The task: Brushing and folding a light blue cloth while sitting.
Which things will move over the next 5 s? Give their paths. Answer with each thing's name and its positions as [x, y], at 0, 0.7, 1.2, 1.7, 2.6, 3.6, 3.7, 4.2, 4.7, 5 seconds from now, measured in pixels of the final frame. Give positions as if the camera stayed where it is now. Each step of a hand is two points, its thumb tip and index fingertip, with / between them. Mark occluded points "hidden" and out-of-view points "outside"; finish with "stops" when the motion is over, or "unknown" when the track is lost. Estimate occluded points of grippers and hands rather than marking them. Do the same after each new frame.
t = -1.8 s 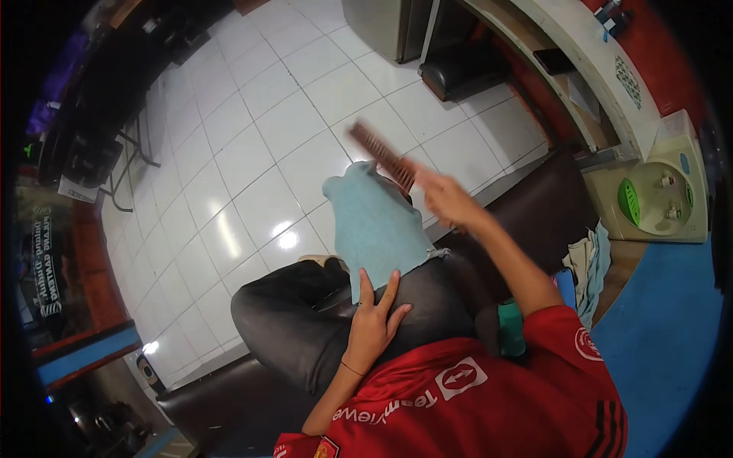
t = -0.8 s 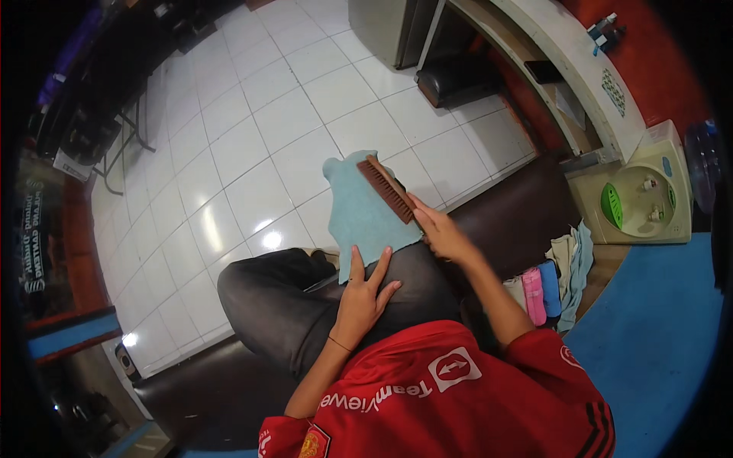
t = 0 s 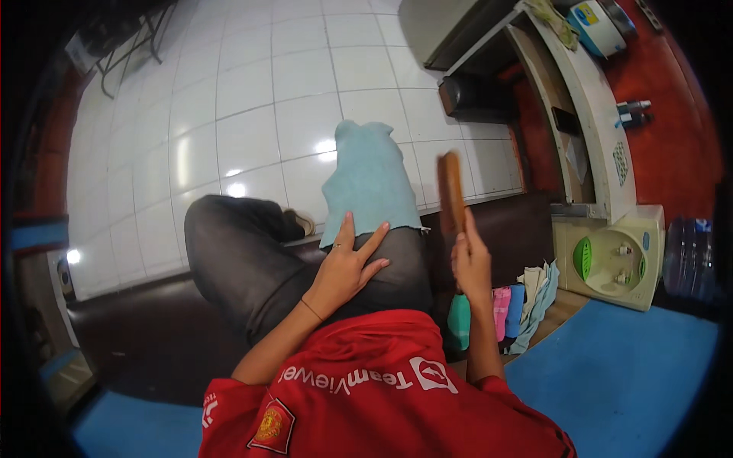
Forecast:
light blue cloth: [369, 183] [366, 183] [365, 192] [366, 187] [384, 174] [361, 188] [360, 182] stops
wooden brush: [452, 197] [407, 180] [369, 164] [361, 133] [335, 221] [364, 158] [378, 148] [419, 111] [427, 148] [416, 145]
left hand: [385, 263]/[387, 225] [390, 271]/[380, 235] [402, 281]/[389, 240] [404, 280]/[390, 242] [407, 280]/[394, 241] [376, 245]/[366, 207] [377, 242]/[366, 205] [368, 249]/[358, 213] stops
right hand: [459, 234]/[464, 210] [421, 227]/[433, 194] [373, 212]/[379, 174] [371, 172]/[380, 142] [341, 227]/[347, 224] [396, 136]/[388, 133] [407, 144]/[402, 145] [433, 125]/[437, 121] [438, 165]/[438, 163] [424, 196]/[419, 177]

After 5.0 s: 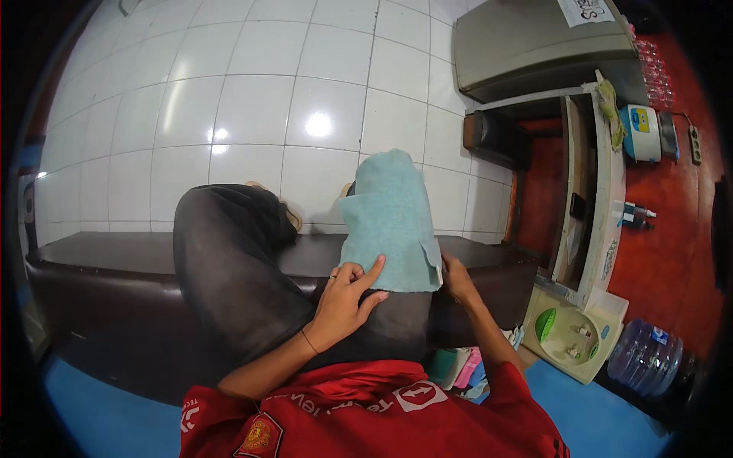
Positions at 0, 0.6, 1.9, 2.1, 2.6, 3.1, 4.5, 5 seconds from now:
light blue cloth: [391, 222] [416, 238] [409, 234] [408, 221] [393, 215] [398, 215] [408, 200] [303, 134]
wooden brush: [443, 191] [420, 181] [436, 218] [492, 179] [463, 224] [497, 227] hidden [510, 325]
left hand: [383, 298]/[384, 259] [384, 298]/[396, 281] [374, 286]/[382, 281] [368, 282]/[377, 276] [348, 276]/[352, 268] [348, 280]/[346, 265] [318, 199]/[319, 193] [219, 164]/[225, 158]
right hand: [440, 249]/[439, 228] [463, 183]/[452, 175] [479, 243]/[469, 229] [504, 201]/[507, 185] [457, 240]/[459, 224] [475, 250]/[481, 238] [468, 169]/[476, 163] [383, 145]/[383, 142]

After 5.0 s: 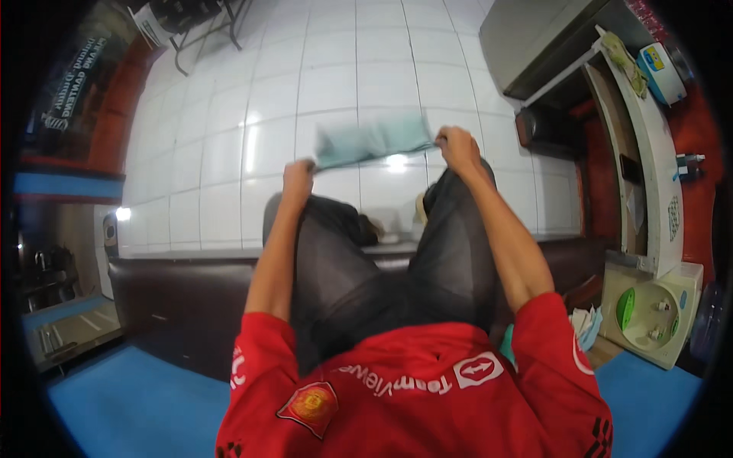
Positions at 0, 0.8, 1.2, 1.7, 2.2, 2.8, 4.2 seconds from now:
light blue cloth: [373, 140] [389, 188] [393, 199] [399, 205] [404, 217] [407, 224] [403, 215]
left hand: [309, 167]/[313, 164] [331, 159]/[327, 155] [323, 189]/[318, 184] [385, 201]/[381, 187] [393, 205]/[394, 198] [402, 211]/[405, 204] [393, 206]/[393, 201]
right hand: [439, 141]/[439, 139] [445, 170]/[449, 165] [462, 175]/[467, 169] [418, 210]/[409, 195] [407, 211]/[408, 204] [411, 207]/[416, 201] [397, 221]/[401, 197]

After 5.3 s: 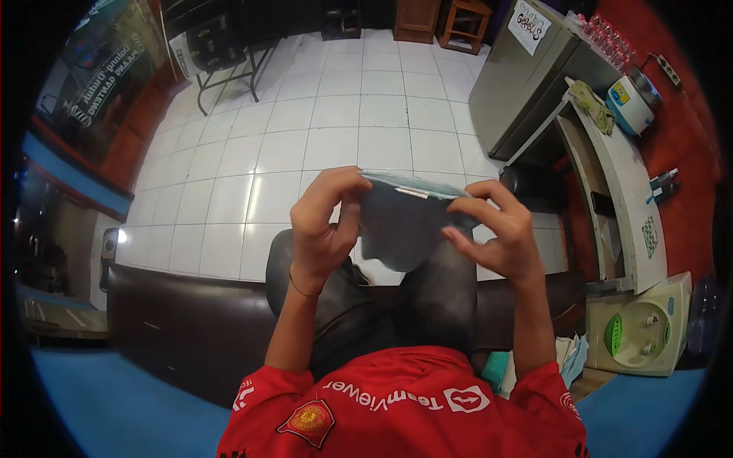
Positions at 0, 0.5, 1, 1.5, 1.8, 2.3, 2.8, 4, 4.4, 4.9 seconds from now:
light blue cloth: [407, 218] [482, 275] [443, 275] [445, 261] stops
left hand: [355, 190]/[357, 175] [409, 260]/[396, 231] [425, 213]/[419, 205] [421, 220]/[412, 220] [430, 263]/[422, 264] [431, 272]/[423, 274] [421, 274]/[416, 275] [414, 280]/[409, 277] [417, 294]/[408, 296] [412, 294]/[404, 294]
right hand: [466, 219]/[457, 211] [561, 269]/[568, 238] [472, 218]/[474, 211] [476, 216]/[481, 205] [467, 269]/[472, 257] [469, 288]/[482, 274] [467, 290]/[481, 275] [473, 318]/[478, 313] stops

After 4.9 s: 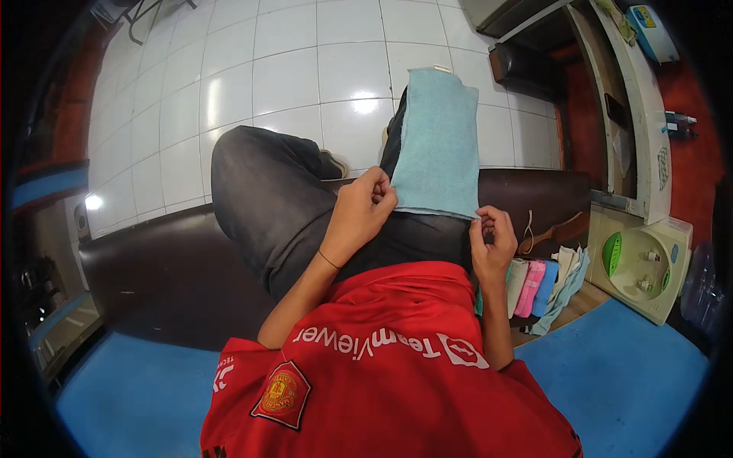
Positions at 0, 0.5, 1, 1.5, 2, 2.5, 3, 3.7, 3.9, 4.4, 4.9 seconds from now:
left hand: [394, 190]/[384, 190] [391, 195]/[383, 193] [394, 204]/[384, 200] [413, 127]/[403, 129] [407, 131]/[399, 133] [408, 120]/[400, 133] [415, 97]/[401, 107] [399, 86]/[392, 92] [402, 84]/[391, 98] [406, 77]/[398, 90] [402, 80]/[390, 92]
right hand: [477, 220]/[480, 210] [477, 221]/[473, 210] [475, 224]/[473, 214] [488, 198]/[486, 189] [468, 159]/[473, 157] [467, 145]/[480, 134] [465, 100]/[462, 108] [464, 97]/[462, 110] [465, 95]/[463, 112] [463, 91]/[461, 108] [425, 142]/[432, 117]

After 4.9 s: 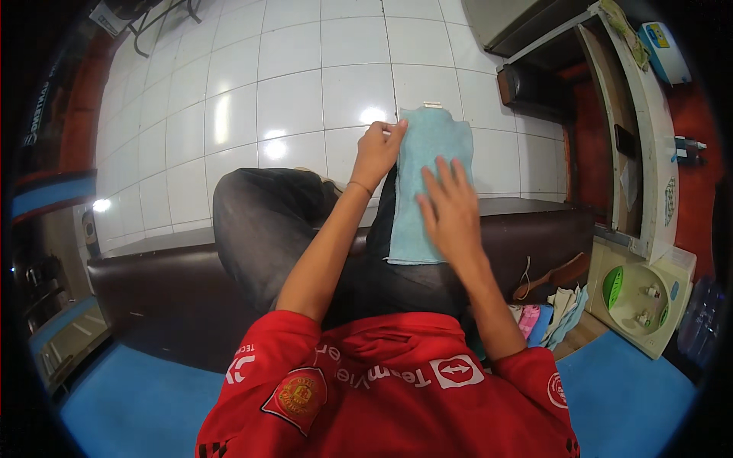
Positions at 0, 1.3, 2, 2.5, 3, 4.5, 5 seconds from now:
left hand: [401, 122]/[390, 132] [400, 207]/[403, 202] [401, 212]/[402, 215] [396, 243]/[400, 246] [397, 261]/[403, 262] [416, 211]/[405, 176] [443, 172]/[432, 134]
right hand: [422, 194]/[430, 167] [405, 256]/[406, 252] [398, 266]/[398, 259] [408, 262]/[408, 255] [403, 265]/[403, 259] [434, 183]/[446, 153] [463, 160]/[469, 138]

